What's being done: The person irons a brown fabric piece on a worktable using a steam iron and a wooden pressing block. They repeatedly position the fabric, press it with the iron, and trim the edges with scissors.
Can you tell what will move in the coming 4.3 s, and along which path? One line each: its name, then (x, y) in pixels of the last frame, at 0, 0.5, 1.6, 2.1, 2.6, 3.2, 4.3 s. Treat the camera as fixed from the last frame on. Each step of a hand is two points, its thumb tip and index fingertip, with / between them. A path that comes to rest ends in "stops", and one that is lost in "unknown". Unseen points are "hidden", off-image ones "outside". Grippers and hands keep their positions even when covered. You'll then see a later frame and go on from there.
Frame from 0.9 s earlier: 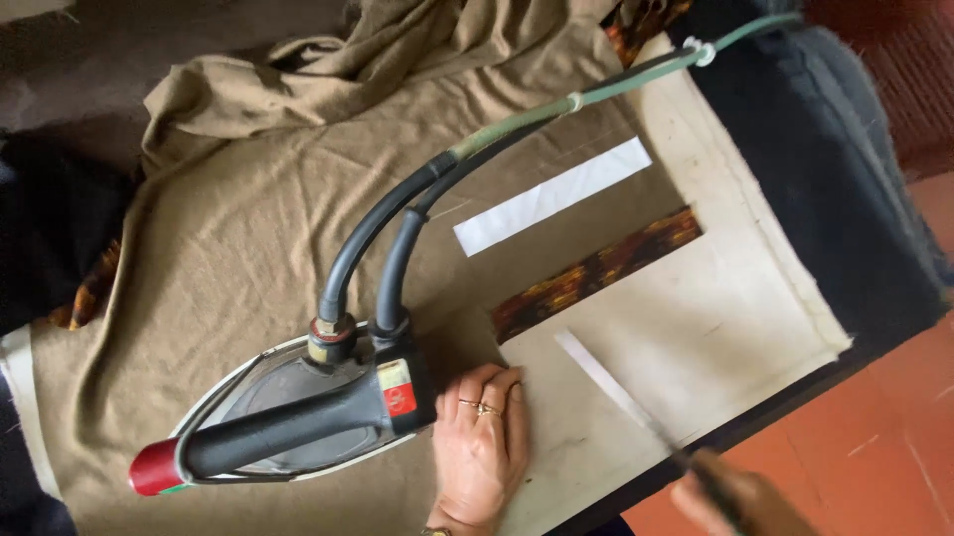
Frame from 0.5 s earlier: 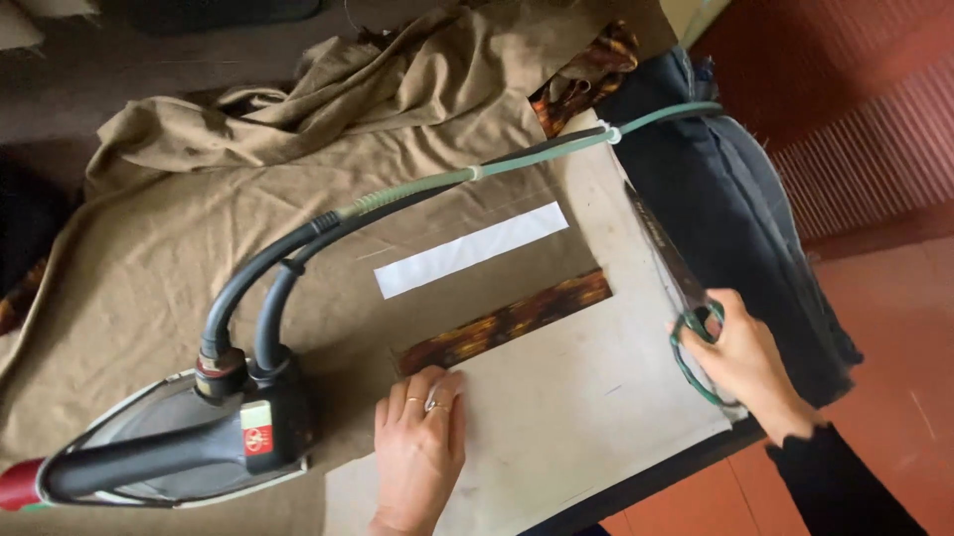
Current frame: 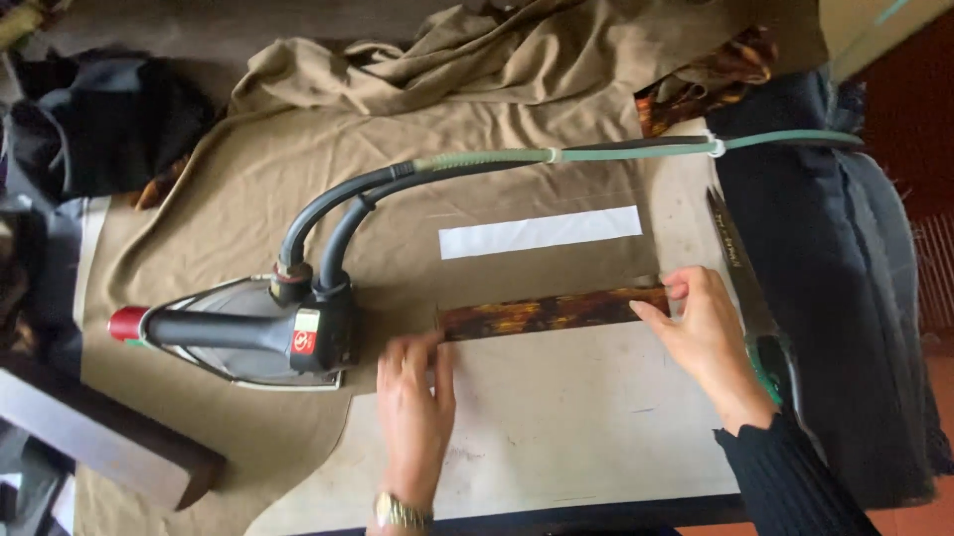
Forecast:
orange-brown patterned fabric strip: (555, 313) (554, 317) (578, 326) (791, 374) (851, 365) (845, 349) (845, 349)
left hand: (444, 350)/(440, 344) (451, 353)/(451, 354) (470, 357)/(459, 367) (677, 316)/(694, 304) (782, 273)/(824, 244) (533, 426)/(542, 413) (464, 243)/(455, 248)
right hand: (638, 308)/(670, 284) (635, 314)/(669, 288) (657, 326)/(676, 306) (879, 423)/(904, 407) (937, 513)/outside (731, 313)/(726, 313) (658, 217)/(658, 220)

